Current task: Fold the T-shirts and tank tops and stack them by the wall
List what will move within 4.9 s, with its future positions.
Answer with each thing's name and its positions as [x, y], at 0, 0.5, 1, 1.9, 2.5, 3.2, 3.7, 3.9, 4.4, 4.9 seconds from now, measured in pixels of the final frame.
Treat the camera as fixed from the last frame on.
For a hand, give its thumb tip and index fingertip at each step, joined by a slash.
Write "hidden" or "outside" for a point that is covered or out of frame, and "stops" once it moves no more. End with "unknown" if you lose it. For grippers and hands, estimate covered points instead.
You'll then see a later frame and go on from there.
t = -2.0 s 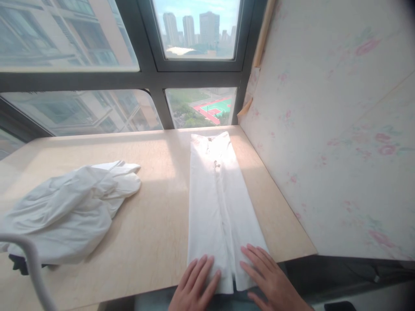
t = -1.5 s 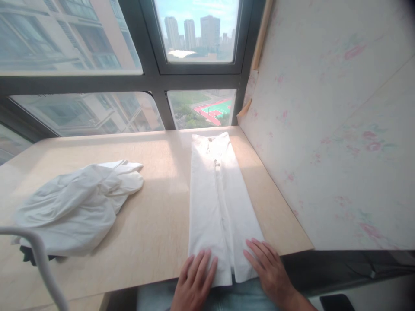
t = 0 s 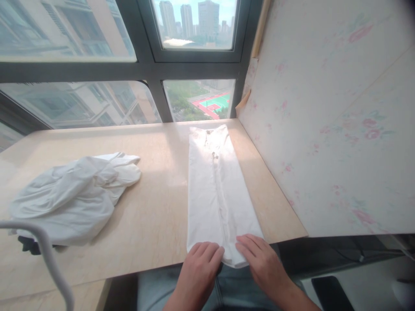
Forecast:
plain white top: [219, 192] [219, 194] [221, 203] [218, 186] [213, 201] [209, 206] [208, 201] [203, 187] stops
left hand: [216, 257]/[223, 255] [194, 266]/[203, 263] unknown
right hand: [250, 252]/[235, 246] [269, 243]/[254, 241] [275, 221]/[264, 216] [224, 179]/[219, 170] [218, 200]/[213, 186] [256, 250]/[239, 242] [258, 207]/[255, 194] [228, 155]/[230, 144] [217, 167]/[215, 156] unknown

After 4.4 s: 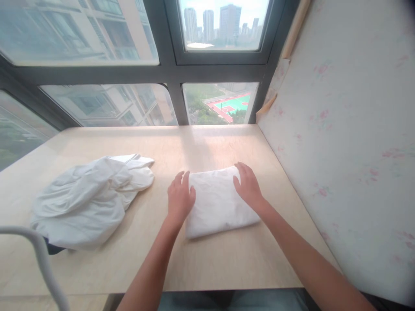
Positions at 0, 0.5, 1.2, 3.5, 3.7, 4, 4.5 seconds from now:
plain white top: [218, 201] [219, 200] [244, 155] [253, 151] stops
white T-shirt with cartoon mouse print: [88, 202] [88, 202] [88, 202] [212, 199] [204, 199] [202, 198] [196, 195]
left hand: [193, 188]/[192, 173] [207, 197]/[203, 183] [196, 194]/[192, 184] [182, 173]/[178, 170] [175, 189]/[173, 195] [171, 211]/[174, 214] [152, 154]/[153, 154]

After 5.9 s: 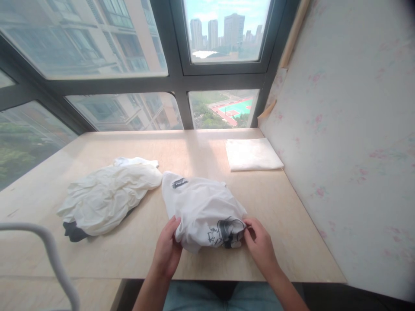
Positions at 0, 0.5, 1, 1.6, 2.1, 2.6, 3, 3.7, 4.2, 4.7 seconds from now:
white T-shirt with cartoon mouse print: [204, 213] [197, 222] [197, 229] [199, 228] [201, 226] [205, 228] [206, 228] [202, 232] [202, 233] [202, 237]
left hand: [182, 218]/[186, 212] [168, 218]/[170, 211] [162, 224]/[165, 223] [151, 233]/[148, 238] [212, 240]/[214, 227] [202, 243]/[204, 242] [223, 230]/[225, 220] [160, 217]/[155, 231] [183, 222]/[184, 215] [172, 209]/[173, 199]
right hand: [246, 228]/[241, 225] [242, 256]/[236, 253] [243, 246]/[234, 240] [248, 236]/[244, 216] [245, 243]/[236, 230] [233, 204]/[225, 197] [234, 190]/[232, 193] [248, 189]/[245, 184] [256, 208]/[251, 204] [267, 187]/[259, 184]

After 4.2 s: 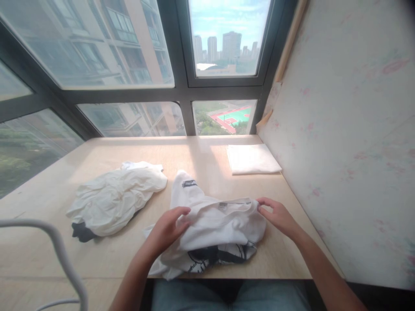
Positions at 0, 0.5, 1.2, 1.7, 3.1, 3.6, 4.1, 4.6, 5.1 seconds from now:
white T-shirt with cartoon mouse print: [207, 232] [209, 232] [206, 227] [207, 236] hidden [202, 211] [213, 199] [208, 197] [206, 198]
left hand: [189, 221]/[190, 214] [181, 206]/[182, 198] [154, 197]/[156, 196] [120, 195]/[117, 192] unknown
right hand: [258, 208]/[253, 204] [267, 186]/[260, 184] [280, 180]/[267, 168] [319, 166]/[316, 163] unknown

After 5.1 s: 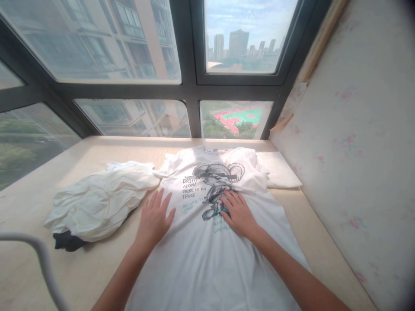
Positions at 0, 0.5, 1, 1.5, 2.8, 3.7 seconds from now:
white T-shirt with cartoon mouse print: [214, 216] [219, 227] [221, 229] [222, 223] [223, 229] [219, 215]
left hand: [171, 209]/[169, 195] [163, 262]/[161, 240] [168, 242]/[165, 223] [174, 241]/[169, 223] [148, 252]/[145, 244] [208, 152]/[204, 147]
right hand: [222, 212]/[221, 199] [262, 251]/[260, 228] [271, 248]/[268, 229] [269, 245]/[268, 226] [305, 246]/[301, 235] [221, 154]/[223, 149]

